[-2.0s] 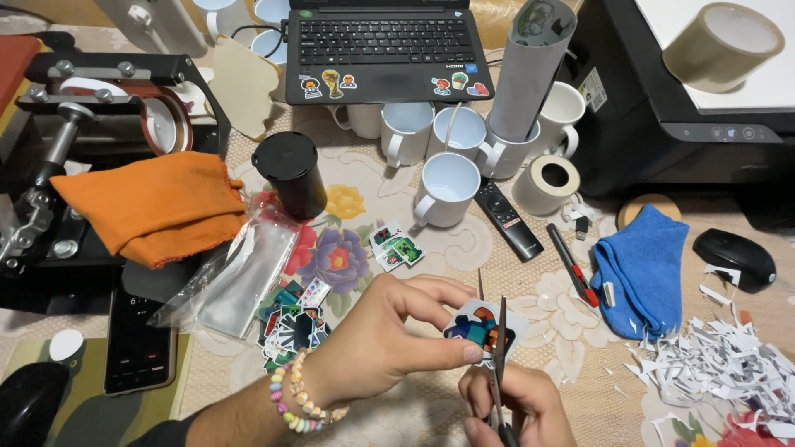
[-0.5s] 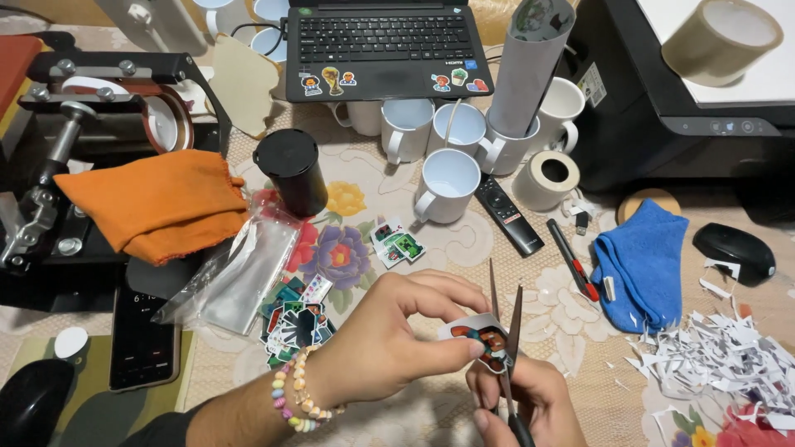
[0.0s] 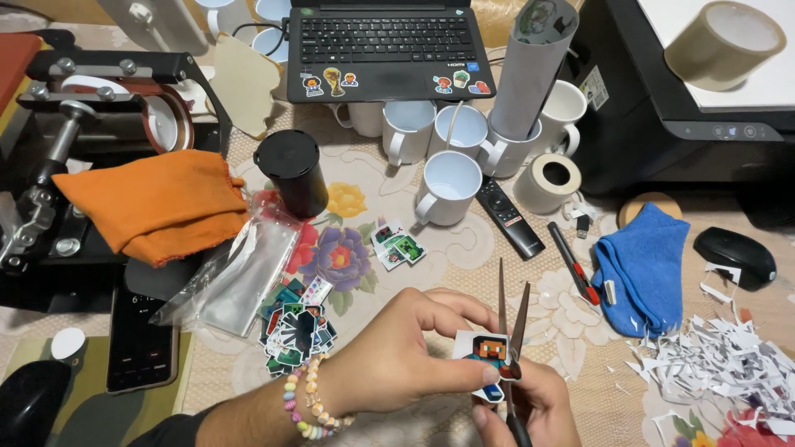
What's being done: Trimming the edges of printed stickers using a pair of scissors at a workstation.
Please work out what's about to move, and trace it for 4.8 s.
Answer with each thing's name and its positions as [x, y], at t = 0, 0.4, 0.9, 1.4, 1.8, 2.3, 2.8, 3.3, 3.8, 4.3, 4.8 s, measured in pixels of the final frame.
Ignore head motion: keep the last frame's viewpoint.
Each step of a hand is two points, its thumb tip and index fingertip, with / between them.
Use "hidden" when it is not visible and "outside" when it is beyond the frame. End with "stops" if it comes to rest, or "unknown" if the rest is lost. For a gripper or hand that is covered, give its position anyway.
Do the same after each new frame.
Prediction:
black-handled scissors: [509, 375] [510, 373] [510, 379] [508, 378] [507, 379] [505, 356] [502, 352] [500, 354] [501, 354] [506, 360] [505, 379]
Minecraft character sticker: [484, 360] [485, 358] [485, 363] [475, 339] [473, 335] [474, 313] [470, 315] [470, 319] [469, 323] [475, 334] [472, 345]
left hand: [494, 376]/[482, 372] [494, 372]/[480, 371] [492, 377]/[482, 373] [474, 348]/[473, 345] [470, 337]/[462, 342] [490, 315]/[493, 318] [493, 318]/[483, 346] [487, 323]/[476, 340] [490, 327]/[474, 356] [491, 338]/[491, 335] [492, 363]/[478, 363]
right hand: [476, 407]/[492, 358] [473, 402]/[478, 355] [472, 398]/[477, 353] [472, 402]/[497, 413] [472, 409]/[499, 420] [466, 386]/[493, 397] [465, 382]/[490, 392] [466, 381]/[480, 385] [466, 380]/[464, 358] [471, 385]/[472, 372] [472, 409]/[502, 418]

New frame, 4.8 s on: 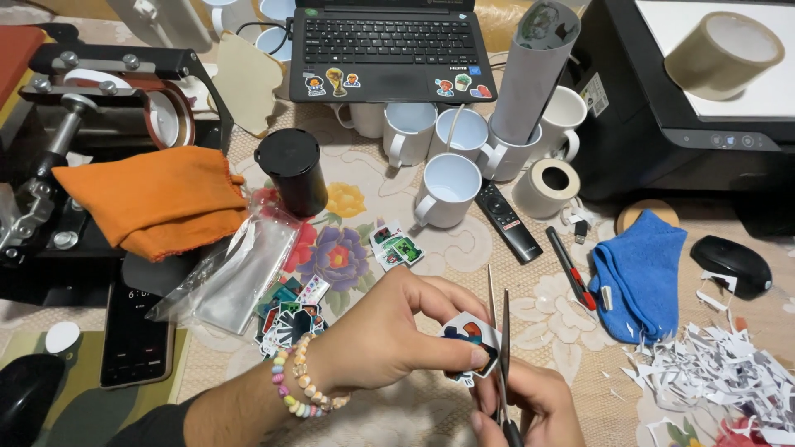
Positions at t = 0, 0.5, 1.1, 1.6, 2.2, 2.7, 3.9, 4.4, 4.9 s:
black-handled scissors: [502, 380] [507, 363] [494, 375] [513, 359] [510, 360] [506, 356] [507, 375] stops
Minecraft character sticker: [471, 345] [480, 336] [463, 347] [493, 319] [493, 316] [490, 312] [492, 331] stops
left hand: [490, 363]/[476, 363] [502, 343]/[497, 347] [480, 363]/[472, 364] [507, 327]/[493, 375] [506, 323]/[487, 361] [503, 321]/[488, 366] [495, 345]/[484, 341] [493, 344]/[478, 344] [492, 351]/[480, 351]
right hand: [469, 409]/[498, 419] [466, 384]/[471, 372] [463, 406]/[485, 417] [473, 380]/[495, 394] [469, 380]/[490, 384] [467, 374]/[492, 388] [474, 410]/[502, 413] [470, 407]/[497, 410] [472, 405]/[499, 406]

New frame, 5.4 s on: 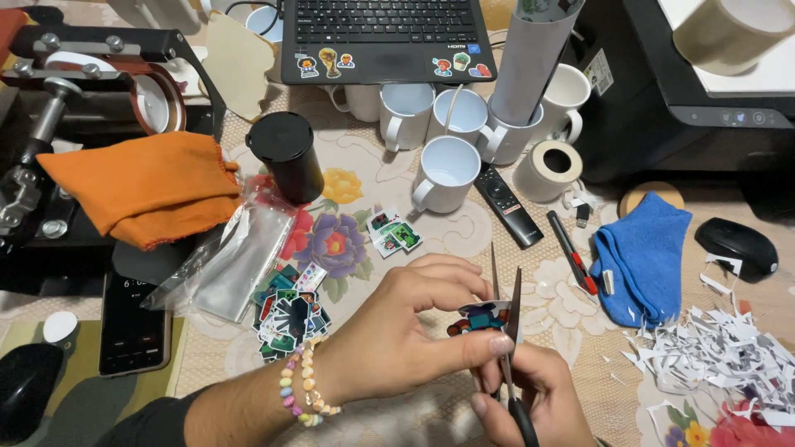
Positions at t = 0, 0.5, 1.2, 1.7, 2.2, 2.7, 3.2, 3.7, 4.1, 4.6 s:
Minecraft character sticker: [483, 319] [490, 321] [486, 321] [482, 325] [483, 325] [487, 329] [494, 334] [494, 334] stops
left hand: [503, 346]/[488, 330] [491, 316]/[491, 307] [492, 316]/[488, 309] [490, 317]/[486, 312] [490, 319]/[488, 315] [490, 320]/[487, 318] [490, 326]/[494, 317] [488, 328]/[491, 325] stops
right hand: [472, 394]/[499, 394] [475, 386]/[503, 386] [476, 400]/[496, 397] [468, 390]/[493, 391] stops

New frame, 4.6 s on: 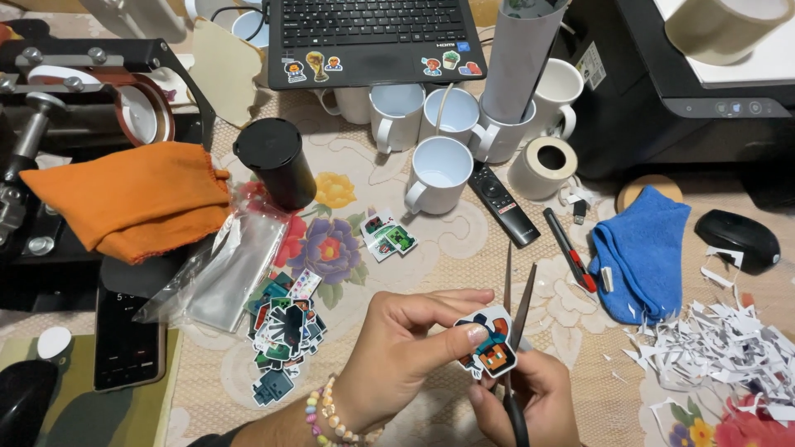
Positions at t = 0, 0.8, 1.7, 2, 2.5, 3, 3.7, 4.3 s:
Minecraft character sticker: [488, 343] [480, 345] [493, 306] [493, 314] [494, 319] [496, 317] [490, 318] [499, 301]
left hand: [483, 333]/[485, 327] [478, 337]/[482, 328] [498, 319]/[498, 333] [502, 324]/[491, 347] [504, 331]/[495, 348] [497, 329]/[499, 315] [489, 333]/[489, 321] [497, 317]/[487, 328]
right hand: [470, 387]/[487, 389] [469, 399]/[491, 407] [474, 363]/[491, 374] [478, 366]/[492, 376] [477, 369]/[492, 374] [482, 380]/[502, 387] [481, 396]/[505, 407] [477, 376]/[498, 379]

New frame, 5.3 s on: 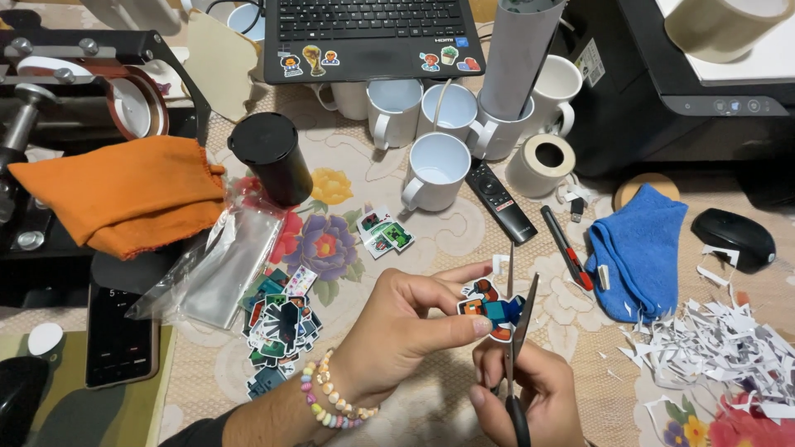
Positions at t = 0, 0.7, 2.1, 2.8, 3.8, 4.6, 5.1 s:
black-handled scissors: [512, 358] [512, 360] [516, 353] [518, 368] [504, 377] [502, 369] [501, 369]
Minecraft character sticker: [492, 310] [494, 319] [507, 313] [511, 327] [502, 346] [498, 337] [498, 337]
left hand: [490, 325]/[472, 341] [489, 334]/[470, 344] [507, 331]/[498, 351] [499, 341]/[493, 331] [485, 357]/[472, 345] stops
right hand: [469, 388]/[496, 389] [475, 394]/[502, 399] [474, 384]/[495, 384] [480, 405]/[503, 404] [477, 421]/[500, 419] [473, 412]/[501, 413] [472, 410]/[497, 412]

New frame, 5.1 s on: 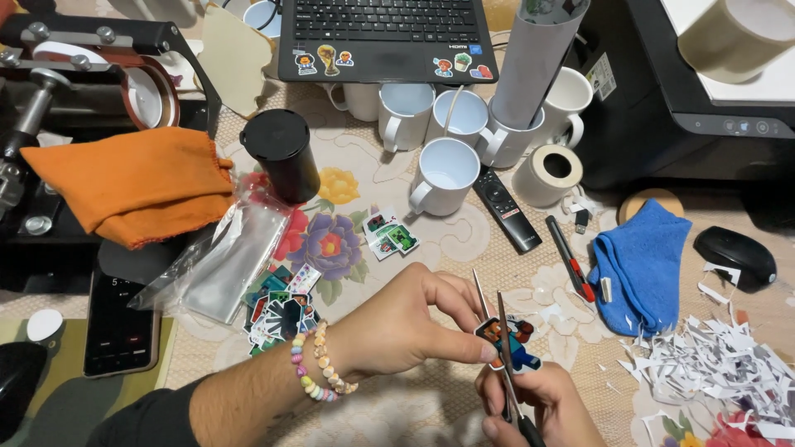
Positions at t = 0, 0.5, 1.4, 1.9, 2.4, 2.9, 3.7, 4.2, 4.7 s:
Minecraft character sticker: [508, 343] [504, 337] [503, 337] [502, 348] [512, 360] [511, 363] [508, 371] hidden hidden
left hand: [495, 357]/[477, 349] [497, 355]/[482, 329] [491, 344]/[480, 340] [508, 349]/[488, 352] [506, 349]/[500, 356] [504, 348]/[495, 366] [505, 343]/[501, 349] [516, 403]/[517, 401] [506, 416]/[503, 408]
right hand: [477, 415]/[502, 418] [480, 412]/[502, 413] [480, 408]/[500, 407] [477, 405]/[496, 407] [482, 412]/[494, 412] [476, 407]/[492, 416] [472, 407]/[488, 410] unknown

